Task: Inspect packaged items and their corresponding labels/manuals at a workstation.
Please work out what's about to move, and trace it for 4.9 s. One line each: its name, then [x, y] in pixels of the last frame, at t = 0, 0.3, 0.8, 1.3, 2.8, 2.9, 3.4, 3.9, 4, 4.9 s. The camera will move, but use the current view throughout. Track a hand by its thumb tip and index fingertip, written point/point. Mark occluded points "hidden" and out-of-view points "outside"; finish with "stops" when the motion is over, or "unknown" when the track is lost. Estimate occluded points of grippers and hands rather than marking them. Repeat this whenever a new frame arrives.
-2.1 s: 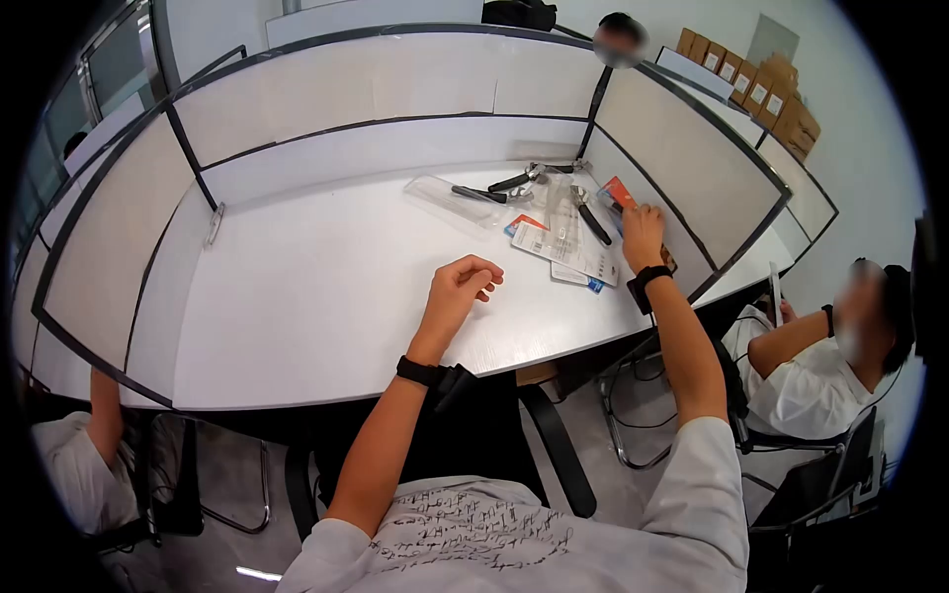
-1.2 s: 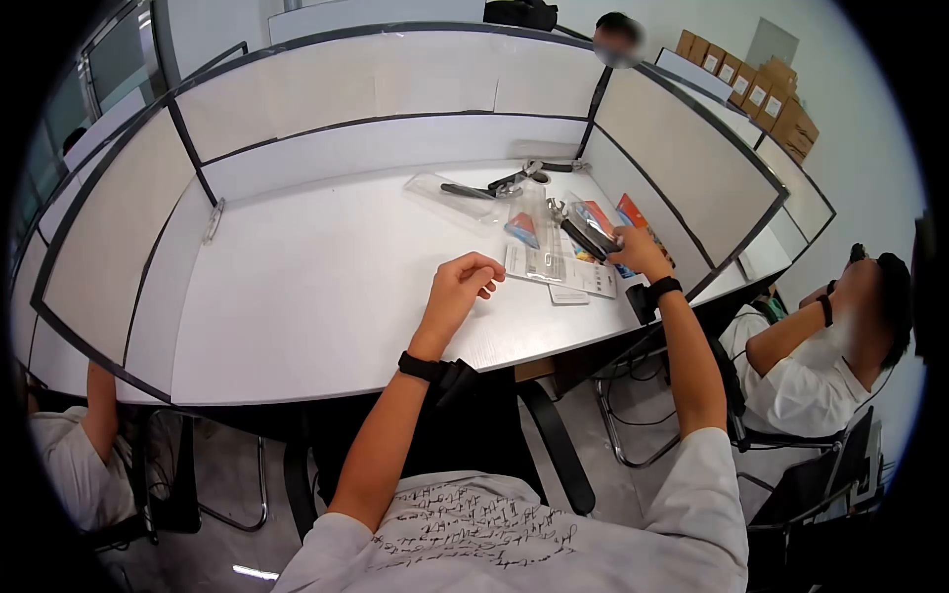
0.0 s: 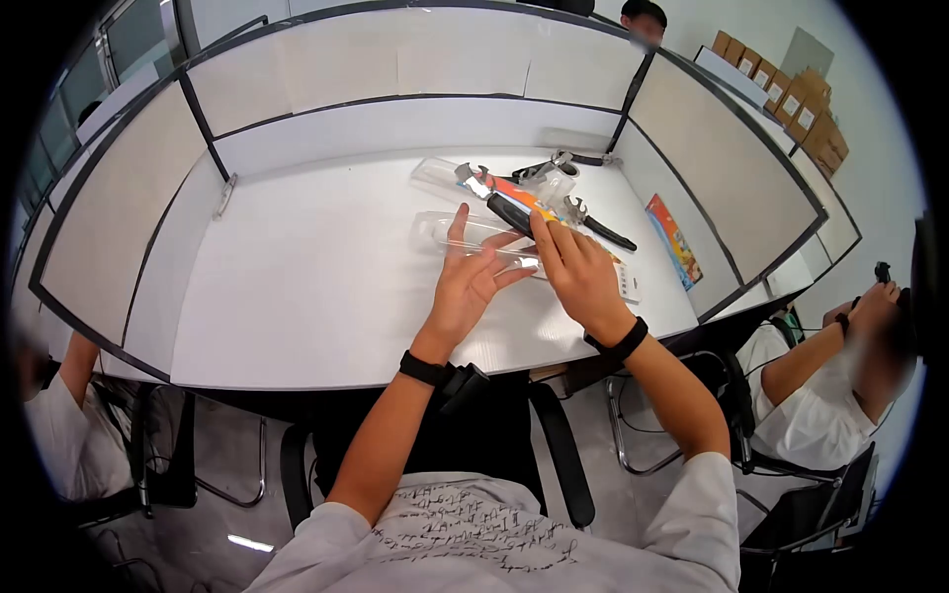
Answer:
black-handled gripper in clear blister: [501, 208] [474, 238] [462, 242] [475, 261] [453, 238] [453, 238] [452, 240] [467, 245] stops
printed backing card: [528, 203] [504, 216] [573, 239] [585, 235] [580, 289] [577, 288] [583, 292] [587, 303] [587, 303] [606, 313]
left hand: [483, 245]/[473, 204] [462, 230]/[477, 211] [444, 230]/[444, 222] [469, 242]/[465, 228] [455, 236]/[430, 192] [460, 236]/[437, 193] [451, 233]/[429, 197] [473, 239]/[453, 194] [473, 240]/[455, 195] [459, 235]/[443, 203]
right hand: [544, 251]/[535, 213] [541, 260]/[518, 230] [591, 235]/[585, 194] [596, 253]/[597, 244] [604, 285]/[603, 263] [604, 286]/[602, 265] [610, 294]/[609, 275] [612, 298]/[612, 279] [612, 299]/[611, 281] [635, 300]/[634, 288]

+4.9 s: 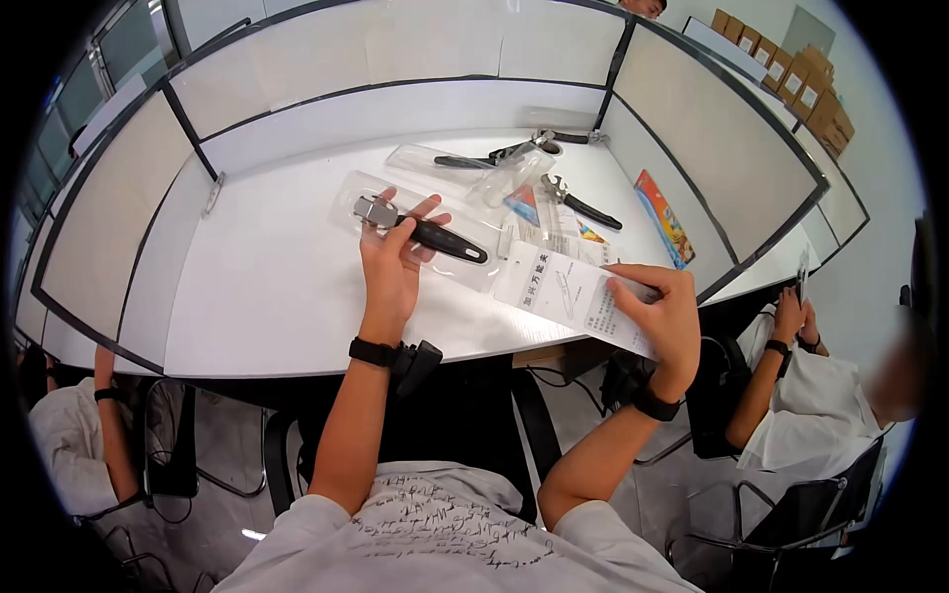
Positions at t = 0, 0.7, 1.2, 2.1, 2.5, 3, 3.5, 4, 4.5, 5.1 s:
printed backing card: [574, 295] [565, 294] [565, 288] [556, 284] [564, 288] [567, 291] [568, 288] [574, 287] [572, 281] [560, 274]
left hand: [413, 218]/[399, 186] [412, 219]/[396, 186] [412, 220]/[399, 189] [416, 223]/[401, 192] [415, 223]/[402, 193] [416, 224]/[408, 195] [423, 232]/[411, 193] [430, 241]/[417, 192] [431, 234]/[446, 214] [458, 246]/[432, 206]
right hand: [607, 280]/[607, 267] [594, 276]/[596, 265] [593, 273]/[594, 264] [584, 268]/[591, 259] [590, 271]/[598, 263] [594, 274]/[599, 267] [594, 273]/[602, 265] [600, 273]/[608, 265] [598, 267]/[605, 261] [588, 266]/[595, 257]

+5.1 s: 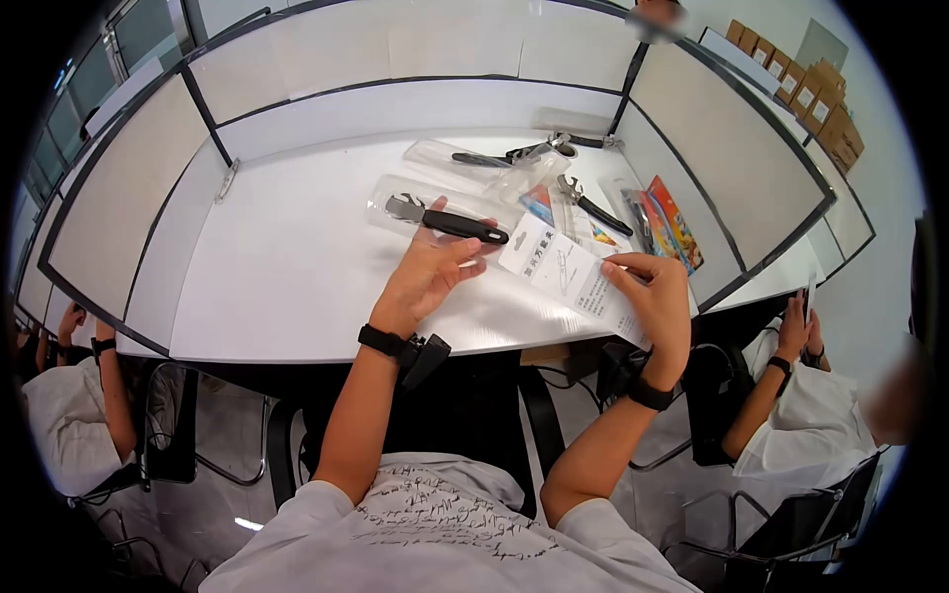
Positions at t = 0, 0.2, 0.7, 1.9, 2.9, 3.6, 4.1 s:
black-handled gripper in clear blister: [445, 221] [440, 219] [432, 219] [426, 210] [391, 223] [392, 212] [391, 213]
printed backing card: [572, 273] [574, 274] [580, 271] [549, 273] [513, 279] stops
left hand: [474, 241]/[449, 201] [475, 243]/[435, 197] [474, 249]/[429, 199] [467, 242]/[445, 195] [445, 221]/[411, 205] [456, 222]/[421, 197] [455, 221]/[424, 195]
right hand: [600, 266]/[607, 258] [604, 267]/[609, 260] [611, 258]/[617, 250] [573, 261]/[579, 252] [537, 262]/[541, 252] stops

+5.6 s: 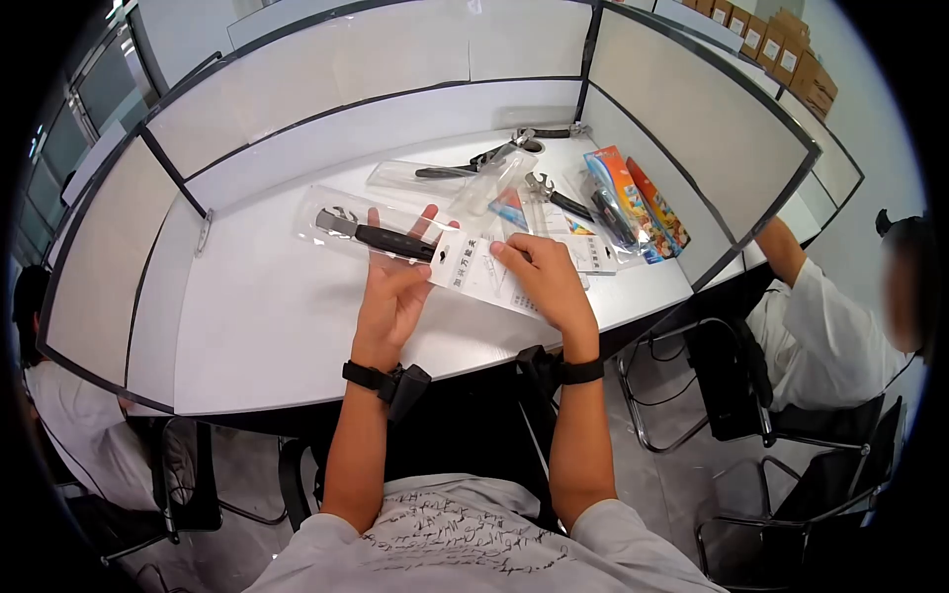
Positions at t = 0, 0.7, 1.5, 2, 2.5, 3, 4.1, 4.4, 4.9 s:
black-handled gripper in clear blister: [374, 237] [381, 235] [384, 233] [384, 236] [386, 235] [391, 236] [367, 236] [406, 229] [391, 234]
printed backing card: [503, 276] [501, 276] [514, 276] [512, 284] [516, 284] [515, 294] [483, 276] [452, 256] [412, 241]
left hand: [430, 269]/[380, 205] [433, 281]/[392, 208] [433, 279]/[394, 210] [435, 276]/[393, 209] [436, 274]/[399, 212] [437, 278]/[413, 216] [410, 239]/[399, 217] [456, 256]/[456, 234] [408, 230]/[429, 223]
right hand: [495, 242]/[508, 261] [495, 245]/[509, 262] [493, 244]/[518, 255] [461, 258]/[497, 258] [453, 265]/[489, 261] [455, 265]/[490, 265] [506, 265]/[510, 259] [483, 255]/[496, 237] [487, 252]/[493, 238]

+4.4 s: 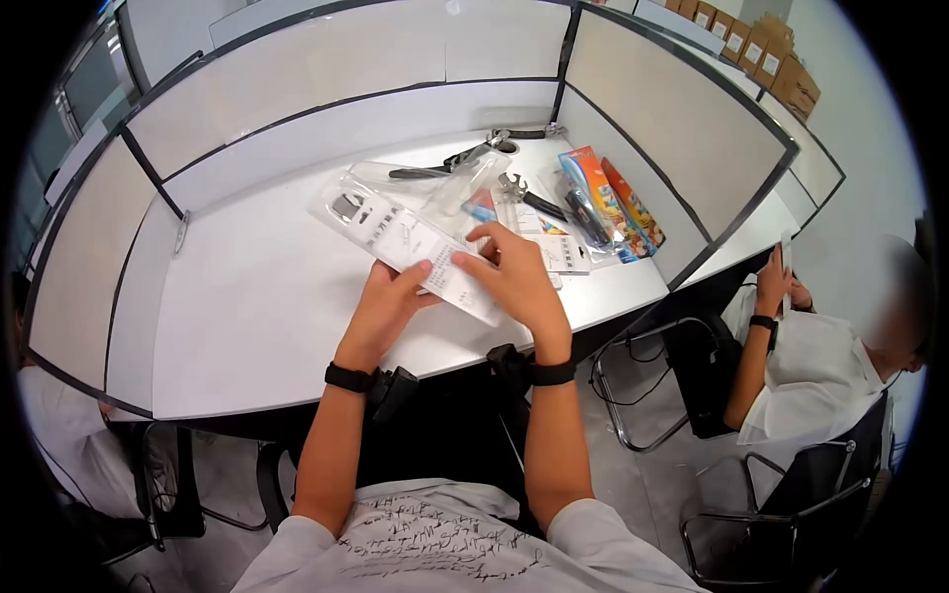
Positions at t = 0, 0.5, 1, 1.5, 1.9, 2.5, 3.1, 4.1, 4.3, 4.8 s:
black-handled gripper in clear blister: [383, 230] [367, 234] [377, 228] [377, 230] [373, 229] [371, 237] [367, 237] [359, 238] [365, 240] [370, 245]
printed backing card: [427, 256] [387, 242] [383, 232] [384, 234] [381, 233] [377, 239] [371, 240] [360, 238] [366, 240] [369, 245]
left hand: [432, 256]/[431, 234] [384, 231]/[405, 224] [419, 242]/[426, 241] [404, 236]/[421, 233] [404, 237]/[422, 237] [381, 230]/[396, 224] [387, 233]/[387, 223] [386, 231]/[388, 223] [399, 237]/[393, 228] [409, 244]/[392, 223]
right hand: [458, 255]/[471, 238] [462, 252]/[468, 238] [451, 254]/[463, 252] [449, 250]/[458, 250] [442, 244]/[457, 249] [441, 245]/[456, 249] [451, 251]/[448, 245] [455, 256]/[456, 249] [455, 256]/[455, 246] [445, 254]/[447, 251]

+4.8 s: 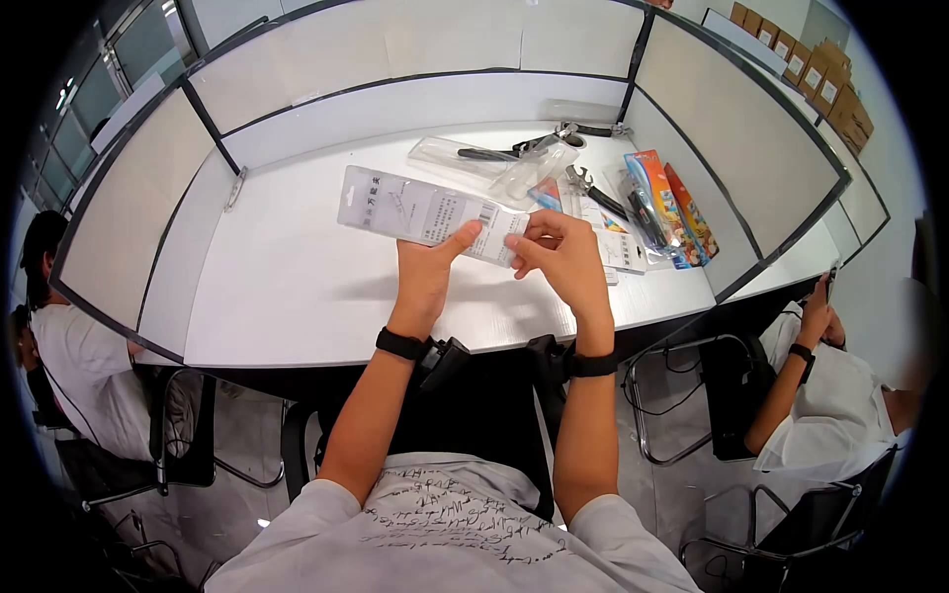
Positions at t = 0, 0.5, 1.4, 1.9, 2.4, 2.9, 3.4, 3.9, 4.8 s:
black-handled gripper in clear blister: [434, 216] [634, 164] hidden hidden hidden [659, 217] stops
printed backing card: [434, 216] [631, 163] hidden hidden hidden [674, 228] stops
second black-handled gripper in clear blister: [647, 218] [647, 218] [647, 218] [645, 199] [644, 152] [467, 193] [483, 194] [491, 215] [504, 255]
second printed backing card: [661, 208] [661, 208] [661, 208] [647, 183] [649, 133] [436, 206] [459, 205] [452, 206] [359, 146]
left hand: [474, 220]/[459, 198] [502, 244]/[501, 207] [497, 246]/[512, 243] [487, 237]/[500, 236] [488, 239]/[501, 238] [448, 207]/[470, 185] [468, 214]/[439, 185] [458, 214]/[440, 198] [373, 158]/[360, 156]
right hand: [509, 235]/[511, 232] [728, 234]/[714, 227] [653, 232]/[672, 211] [643, 217]/[654, 197] [642, 172]/[657, 145] [478, 217]/[487, 207] [504, 221]/[480, 223] [506, 211]/[492, 210] [512, 261]/[498, 230]

